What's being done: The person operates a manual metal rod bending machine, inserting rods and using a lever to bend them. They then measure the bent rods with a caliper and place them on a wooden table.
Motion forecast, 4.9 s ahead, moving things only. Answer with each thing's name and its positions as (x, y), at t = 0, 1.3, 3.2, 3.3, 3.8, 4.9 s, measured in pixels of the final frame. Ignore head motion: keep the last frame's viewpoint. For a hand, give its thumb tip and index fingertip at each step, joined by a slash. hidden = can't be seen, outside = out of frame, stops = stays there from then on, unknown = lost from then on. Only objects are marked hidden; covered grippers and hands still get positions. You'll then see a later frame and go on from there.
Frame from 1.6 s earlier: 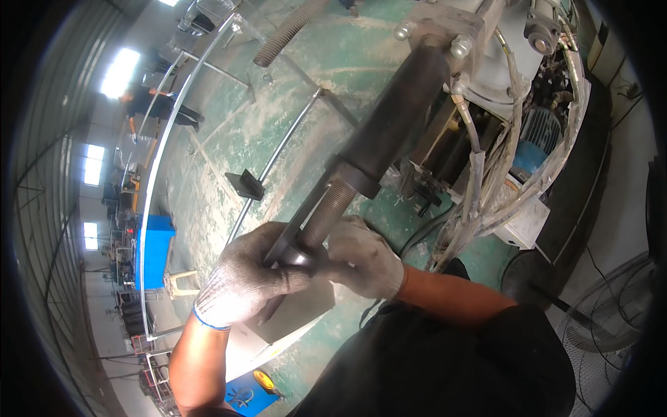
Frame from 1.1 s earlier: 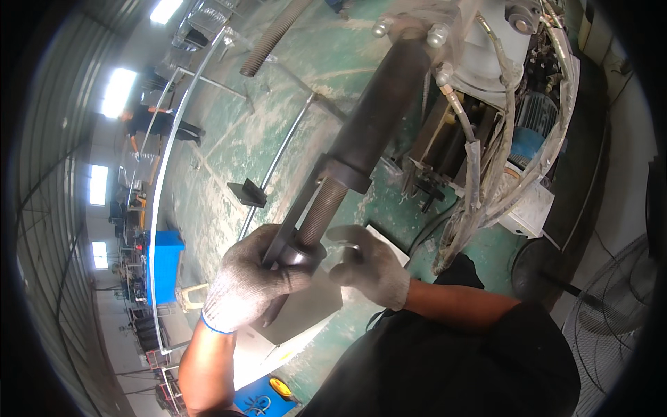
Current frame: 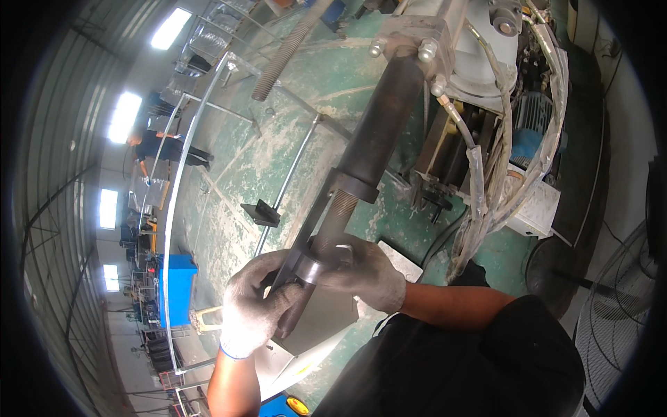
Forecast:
left hand: (301, 291)/(294, 257) (295, 289)/(290, 264) (290, 292)/(279, 280) (289, 290)/(279, 281) (287, 289)/(282, 288) (295, 282)/(285, 279)
right hand: (318, 281)/(320, 248) (320, 285)/(317, 243) (316, 278)/(321, 247) (315, 277)/(321, 248) (317, 273)/(319, 251) (326, 277)/(306, 241)

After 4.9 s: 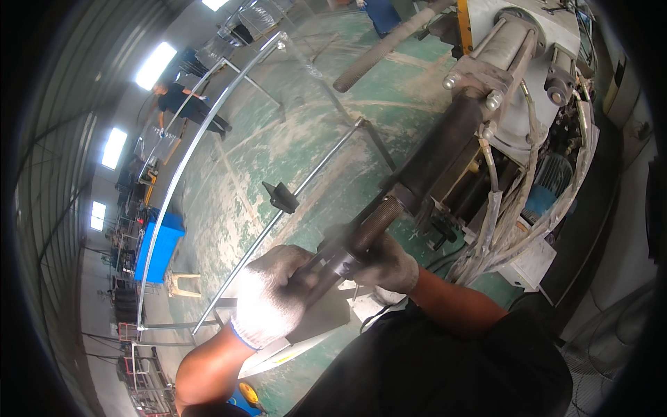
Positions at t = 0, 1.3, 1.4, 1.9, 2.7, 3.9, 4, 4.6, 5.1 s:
silver L-shaped hex key: hidden (268, 402) (243, 398) (180, 356) (188, 252) (290, 142) (309, 143) (394, 189) (397, 190)
dark steel stop collar: (342, 261) hidden hidden hidden hidden (380, 247) (382, 251) (395, 260) (396, 258)
left hand: (316, 273)/(308, 267) (272, 400)/(281, 395) (242, 394)/(250, 389) (177, 353)/(188, 352) (186, 253)/(194, 256) (285, 158)/(298, 164) (302, 161)/(316, 169) (390, 207)/(396, 218) (393, 206)/(400, 217)
right hand: (342, 275)/(330, 235) (266, 390)/(272, 389) (248, 386)/(253, 387) (193, 327)/(194, 323) (205, 314)/(206, 320) (376, 251)/(420, 271) (386, 252)/(419, 270) (395, 258)/(418, 270) (392, 255)/(432, 284)

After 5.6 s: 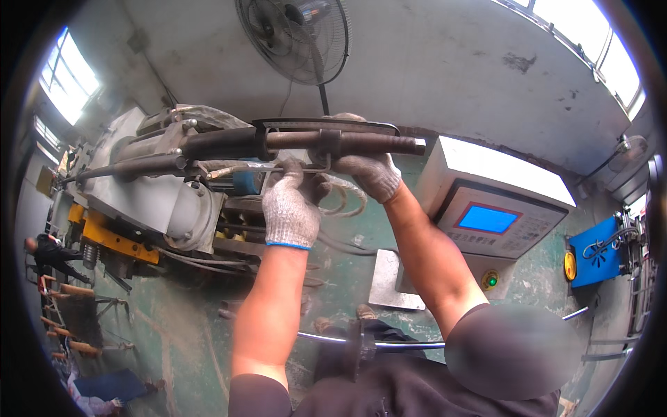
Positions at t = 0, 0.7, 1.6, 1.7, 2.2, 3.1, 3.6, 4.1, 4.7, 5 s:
left hand: (291, 157)/(294, 155) (227, 151)/(239, 150) (263, 158)/(239, 160) (272, 161)/(245, 160) (253, 162)/(246, 155) (238, 169)/(244, 166) (249, 160)/(253, 158) (248, 159)/(258, 156) (248, 160)/(259, 157) (253, 162)/(260, 156)
right hand: (331, 167)/(330, 121) (343, 140)/(330, 118) (334, 145)/(322, 124) (330, 143)/(322, 120) (324, 167)/(311, 172) (325, 173)/(318, 175) (322, 166)/(316, 175) (321, 164)/(316, 173) (321, 163)/(316, 167) (320, 166)/(319, 173)

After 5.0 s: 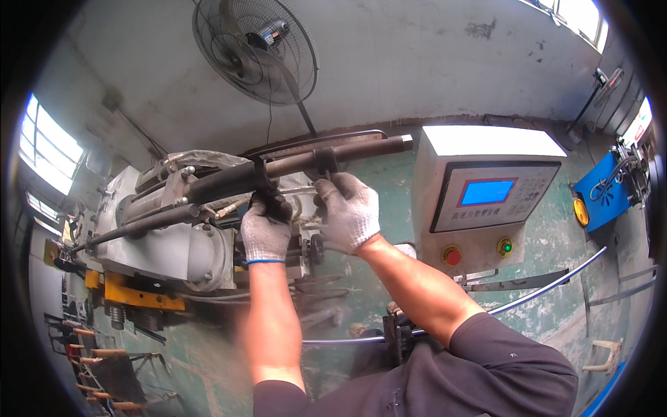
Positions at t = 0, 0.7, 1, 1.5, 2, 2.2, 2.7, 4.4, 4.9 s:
silver L-shaped hex key: (286, 191) (283, 192) (284, 191) (285, 191) (269, 197) (272, 195) (271, 199) (298, 182) (311, 177)
left hand: (258, 193)/(263, 186) (257, 192)/(258, 187) (258, 193)/(262, 189) (247, 188)/(255, 180) (248, 188)/(255, 181) (258, 192)/(257, 186) (258, 204)/(255, 196) (269, 182)/(279, 181) (262, 251)/(267, 249)
right hand: (322, 183)/(322, 189) (322, 182)/(322, 186) (324, 183)/(328, 187) (323, 178)/(323, 186) (301, 177)/(281, 184) (299, 175)/(281, 183) (297, 179)/(283, 188) (325, 164)/(324, 172) (346, 159)/(338, 171)

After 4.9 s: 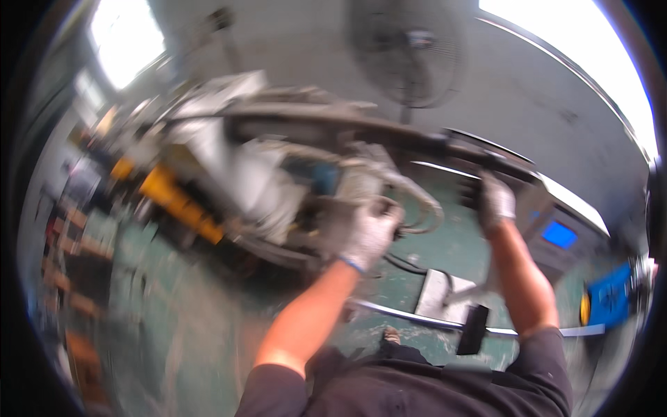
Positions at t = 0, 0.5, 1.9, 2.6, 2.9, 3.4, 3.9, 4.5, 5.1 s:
silver L-shaped hex key: (448, 170) (506, 166) (117, 261) (94, 212) (95, 187) (98, 165) (107, 145) (118, 124) (117, 122)
left hand: (400, 209)/(400, 210) (218, 288)/(221, 289) (112, 260)/(119, 259) (89, 213)/(92, 213) (90, 189)/(93, 190) (94, 166)/(96, 166) (107, 145)/(109, 146) (115, 128)/(117, 128) (113, 129)/(115, 128)
right hand: (483, 170)/(471, 176) (519, 163)/(518, 164) (124, 253)/(126, 257) (98, 205)/(100, 210) (99, 179)/(101, 184) (102, 160)/(103, 163) (109, 147)/(111, 149) (121, 133)/(123, 132) (106, 143)/(117, 137)

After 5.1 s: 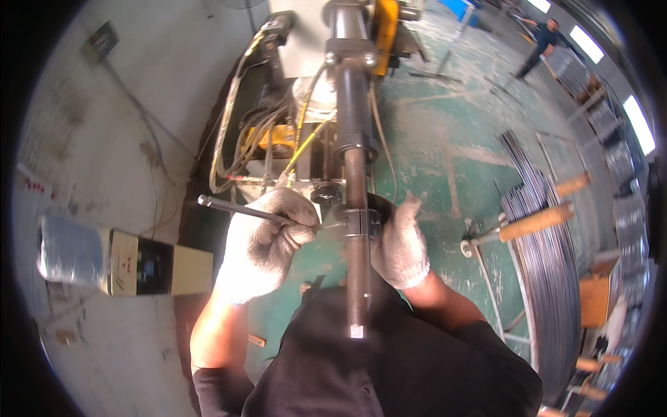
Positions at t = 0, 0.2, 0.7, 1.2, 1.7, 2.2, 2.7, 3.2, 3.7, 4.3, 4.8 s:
silver L-shaped hex key: (266, 215) (286, 211) (298, 257) (306, 255) (321, 253) (325, 212) (310, 180) (306, 157) (302, 156) (291, 133) (282, 156)
dark steel stop collar: (361, 223) (366, 223) (360, 222) (363, 222) (371, 226) (353, 223) (355, 219) (357, 219) (330, 224) (329, 217) (329, 234)
left hand: (321, 232)/(308, 224) (324, 230)/(316, 224) (321, 239)/(327, 237) (328, 229)/(329, 228) (343, 230)/(337, 215) (315, 111)/(316, 109) (328, 70)/(327, 71) (349, 93)/(343, 100) (331, 115)/(324, 127) (308, 140)/(303, 147) (291, 163)/(287, 168)
right hand: (419, 194)/(348, 195) (403, 197)/(347, 197) (396, 199)/(354, 198) (393, 193)/(350, 191) (377, 166)/(347, 171) (357, 159)/(333, 175) (357, 161)/(334, 176) (362, 163)/(332, 173) (333, 176)/(312, 188) (331, 168)/(301, 171) (333, 172)/(299, 180)

